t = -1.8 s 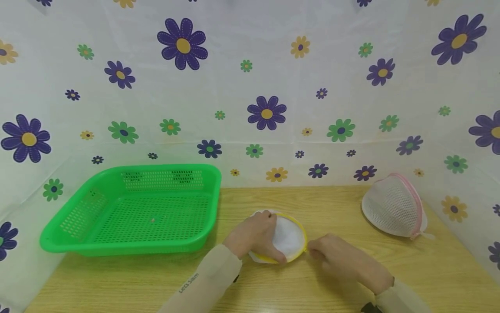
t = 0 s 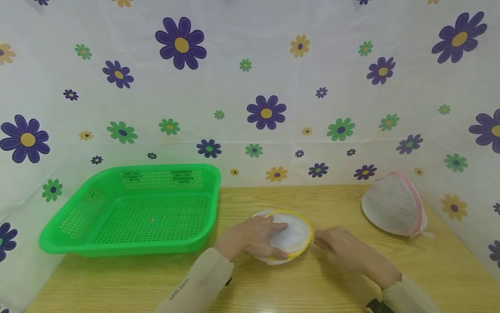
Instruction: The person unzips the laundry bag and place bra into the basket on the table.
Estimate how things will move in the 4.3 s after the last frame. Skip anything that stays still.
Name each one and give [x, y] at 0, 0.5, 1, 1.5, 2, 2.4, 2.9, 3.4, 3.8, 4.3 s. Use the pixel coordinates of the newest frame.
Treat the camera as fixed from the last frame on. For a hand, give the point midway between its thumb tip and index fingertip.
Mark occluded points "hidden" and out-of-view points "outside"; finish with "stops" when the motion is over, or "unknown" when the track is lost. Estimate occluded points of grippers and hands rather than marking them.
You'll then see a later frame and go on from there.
right hand: [305, 240] [306, 242] [303, 248] [302, 250] [302, 250] [305, 245] [308, 236] [306, 237] [305, 240] [303, 243]

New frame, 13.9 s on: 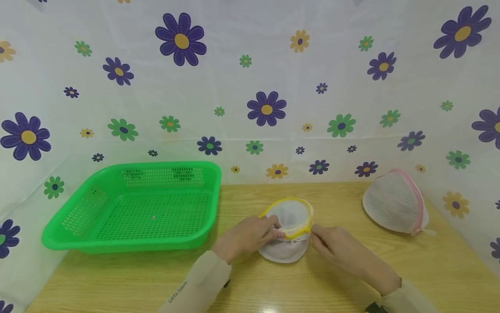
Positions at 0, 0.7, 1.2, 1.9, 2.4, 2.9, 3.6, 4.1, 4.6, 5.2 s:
white mesh laundry bag with yellow zipper trim: [286, 230] [288, 228] [290, 227] [289, 229] [289, 229] [289, 229] [291, 237] [290, 244] stops
left hand: [272, 229] [274, 229] [274, 226] [274, 226] [274, 226] [275, 228] [290, 221] [286, 229] stops
right hand: [303, 236] [306, 232] [309, 228] [309, 230] [307, 233] [306, 234] [310, 224] [301, 217] [303, 222] [309, 225]

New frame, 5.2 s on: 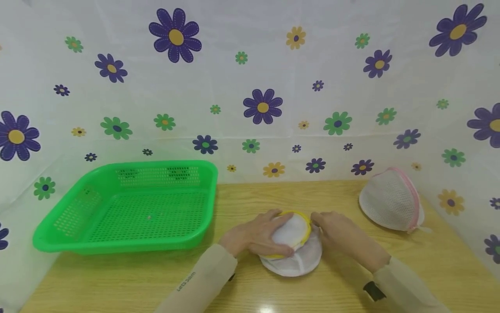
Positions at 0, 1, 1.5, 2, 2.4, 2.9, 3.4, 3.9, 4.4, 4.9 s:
right hand: [306, 223] [308, 225] [310, 228] [310, 228] [309, 230] [308, 233] [308, 234] [306, 237] stops

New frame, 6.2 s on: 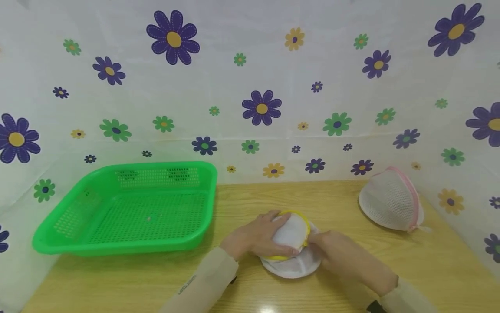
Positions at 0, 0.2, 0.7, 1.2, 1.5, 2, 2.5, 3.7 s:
white mesh laundry bag with yellow zipper trim: [290, 244] [292, 242] [291, 241] [289, 237] [293, 235] [293, 233] [292, 235] [289, 230]
left hand: [283, 225] [277, 215] [260, 208] [283, 204] [287, 204] [259, 213] [254, 226] [251, 220]
right hand: [300, 244] [303, 234] [294, 234] [284, 246] [295, 236] [325, 233] [333, 243] [269, 230]

